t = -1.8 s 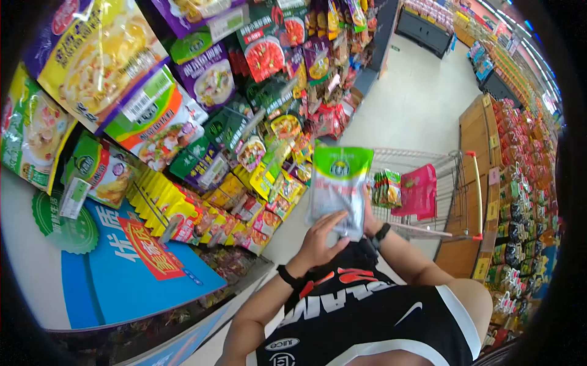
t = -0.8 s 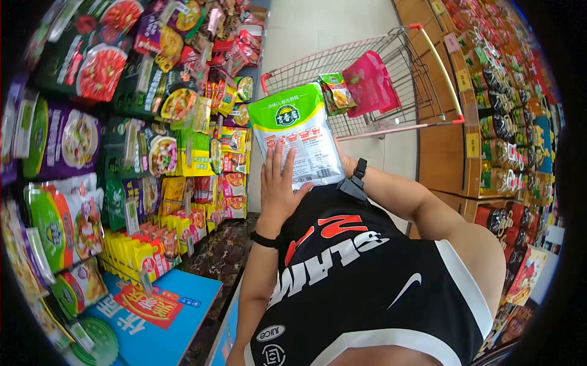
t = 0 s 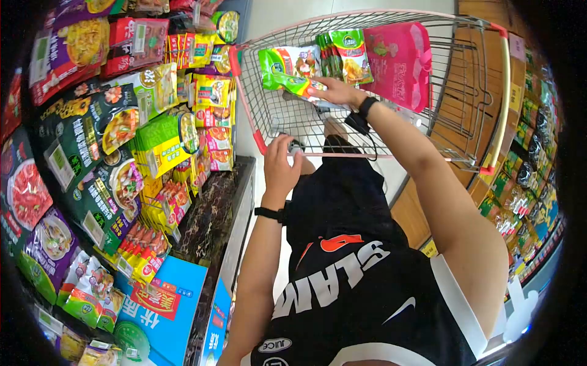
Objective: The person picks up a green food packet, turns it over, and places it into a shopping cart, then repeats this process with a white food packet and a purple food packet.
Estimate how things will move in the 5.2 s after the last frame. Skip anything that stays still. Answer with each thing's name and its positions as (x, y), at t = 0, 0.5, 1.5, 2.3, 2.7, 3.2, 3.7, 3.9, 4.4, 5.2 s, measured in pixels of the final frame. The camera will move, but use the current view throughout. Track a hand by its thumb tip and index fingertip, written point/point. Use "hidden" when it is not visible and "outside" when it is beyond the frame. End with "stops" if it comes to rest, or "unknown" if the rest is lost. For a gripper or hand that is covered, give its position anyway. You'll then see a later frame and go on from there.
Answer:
green, orange and white seasoning packet: (293, 85) (285, 63) (287, 67) (287, 67) (288, 68) stops
left hand: (300, 153)/(293, 139) (307, 136)/(301, 131) (306, 137)/(301, 136) (306, 138)/(302, 137) (306, 138)/(302, 138) (305, 138)/(302, 139) (306, 140)/(302, 140) (307, 140)/(302, 138) (235, 200)/(232, 195) (110, 305)/(104, 302)
right hand: (310, 92)/(310, 80) (293, 81)/(286, 65) (306, 73)/(305, 77) (308, 77)/(310, 76) (312, 76)/(312, 74) (307, 78)/(305, 79) (309, 80)/(307, 83) (305, 86)/(305, 90) (318, 116)/(319, 116) (286, 154)/(288, 155)

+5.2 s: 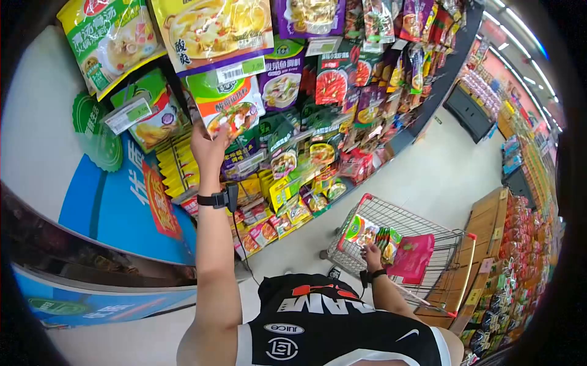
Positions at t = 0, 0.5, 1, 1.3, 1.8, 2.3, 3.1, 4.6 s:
green, orange and white seasoning packet: (227, 99) (242, 115) (329, 187) (351, 219) (365, 221) (362, 221) (376, 232) (392, 228)
left hand: (228, 126)/(212, 117) (241, 135)/(237, 125) (315, 211)/(316, 198) (341, 240)/(345, 227) (356, 243)/(359, 229) (355, 234)/(356, 226) (361, 248)/(365, 237) (390, 231)/(385, 224)
right hand: (365, 245)/(364, 247) (363, 255)/(362, 254) (372, 227)/(357, 215) (367, 237)/(369, 238) (372, 239)/(372, 236) (364, 236)/(364, 235) (380, 235)/(379, 232) (400, 234)/(395, 234)

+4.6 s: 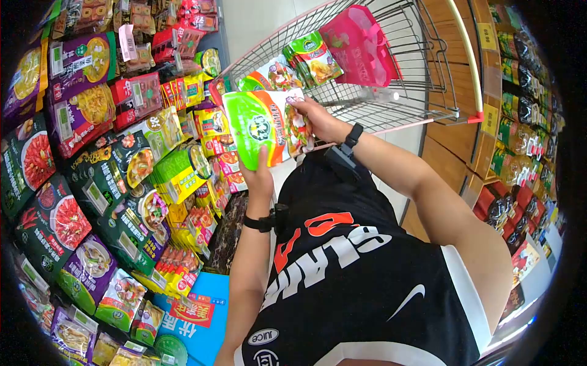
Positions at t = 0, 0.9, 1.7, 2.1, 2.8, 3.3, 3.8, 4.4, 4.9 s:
green, orange and white seasoning packet: (268, 126) (271, 94) (263, 80) (262, 81) (266, 92) stops
green, orange and white seasoning packet: (121, 300) (121, 300) (121, 300) (121, 300) (121, 300) (121, 300) (122, 301) (131, 308) (166, 311)
left hand: (267, 151)/(253, 137) (270, 117)/(269, 115) (263, 104)/(262, 105) (265, 104)/(265, 107) (247, 170)/(247, 159) (171, 299)/(168, 297) (139, 302)/(138, 300) (142, 311)/(136, 308) (188, 313)/(177, 306)
right hand: (293, 103)/(289, 100) (291, 88)/(297, 77) (285, 77)/(288, 68) (285, 80)/(289, 72) (295, 117)/(302, 113) (296, 137)/(299, 131) (279, 158)/(282, 149) (284, 148)/(286, 145) (265, 160)/(265, 158)

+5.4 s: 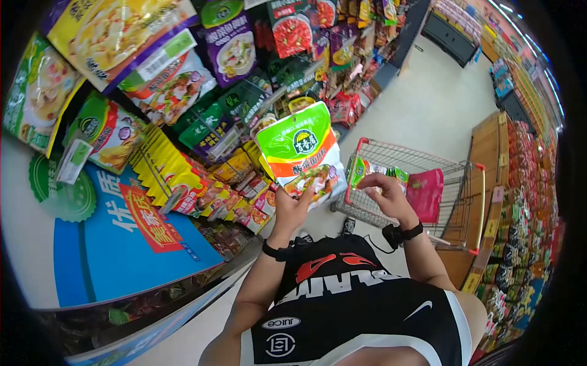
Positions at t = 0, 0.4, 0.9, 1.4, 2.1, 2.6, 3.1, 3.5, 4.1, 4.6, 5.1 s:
green, orange and white seasoning packet: (303, 157) (368, 159) (351, 173) (350, 176) (343, 174) (342, 180) (350, 182) (351, 179) (360, 170) (389, 190) (385, 194)
left hand: (315, 187)/(312, 176) (346, 200)/(337, 176) (335, 198)/(337, 185) (343, 196)/(344, 184) (344, 193)/(342, 179) (343, 198)/(340, 184) (343, 187)/(342, 180) (346, 184)/(344, 176) (353, 186)/(360, 178) (385, 194)/(379, 171) (374, 182)/(373, 176)
right hand: (365, 193)/(361, 178) (372, 184)/(365, 172) (365, 194)/(360, 186) (374, 180)/(368, 185) (366, 176)/(364, 180) (359, 191)/(359, 180) (365, 194)/(366, 186) (368, 192)/(369, 184) (381, 185)/(384, 164) (414, 193)/(401, 186) (419, 188)/(398, 189)

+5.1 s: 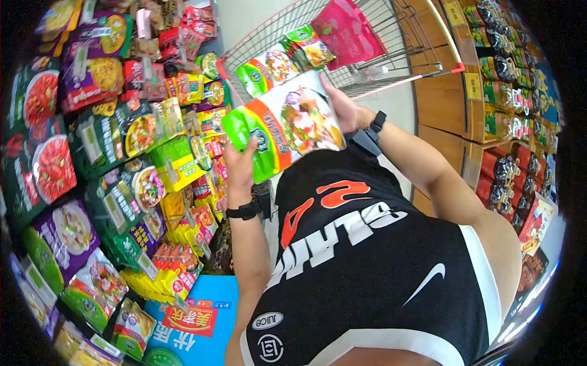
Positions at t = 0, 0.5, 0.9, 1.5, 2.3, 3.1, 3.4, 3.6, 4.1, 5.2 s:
green, orange and white seasoning packet: (284, 126) (279, 86) (261, 73) (262, 76) (266, 73) stops
green, orange and white seasoning packet: (95, 289) (95, 289) (95, 289) (95, 289) (95, 289) (95, 289) (95, 289) (95, 289) (98, 291) (171, 324)
left hand: (256, 137)/(251, 127) (276, 81)/(264, 78) (266, 70)/(246, 71) (266, 76)/(238, 75) (279, 78)/(269, 67) (260, 206)/(261, 210) (256, 224)/(261, 223) (258, 237)/(258, 234) (261, 249)/(260, 246) (211, 301)/(198, 293)
right hand: (320, 80)/(292, 109) (295, 70)/(299, 71) (277, 60)/(283, 58) (280, 63)/(287, 57) (296, 69)/(298, 68) (310, 127)/(307, 127) (209, 255)/(198, 253) (133, 311)/(130, 303) (96, 274)/(106, 253) (175, 295)/(160, 283)

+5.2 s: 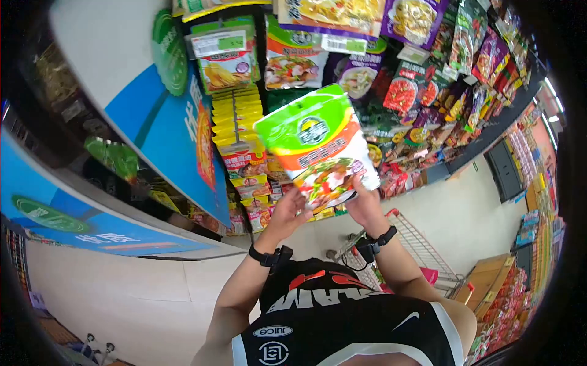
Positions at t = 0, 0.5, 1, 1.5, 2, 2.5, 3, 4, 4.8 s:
green, orange and white seasoning packet: (318, 149) (321, 174) (346, 176) (352, 197) (349, 207) (359, 190) (348, 199) (410, 237) (392, 239)
left hand: (312, 206)/(310, 190) (325, 209)/(320, 199) (341, 216)/(332, 200) (329, 215)/(323, 197) (329, 221)/(330, 210) (353, 230)/(352, 207) (339, 223)/(340, 215) (401, 238)/(400, 234) (378, 240)/(374, 242)
right hand: (356, 176)/(350, 161) (359, 201)/(371, 188) (332, 224)/(350, 189) (358, 217)/(340, 209) (355, 228)/(342, 218) (353, 223)/(358, 204) (361, 235)/(359, 236) (407, 255)/(404, 253) (391, 252)/(390, 252)

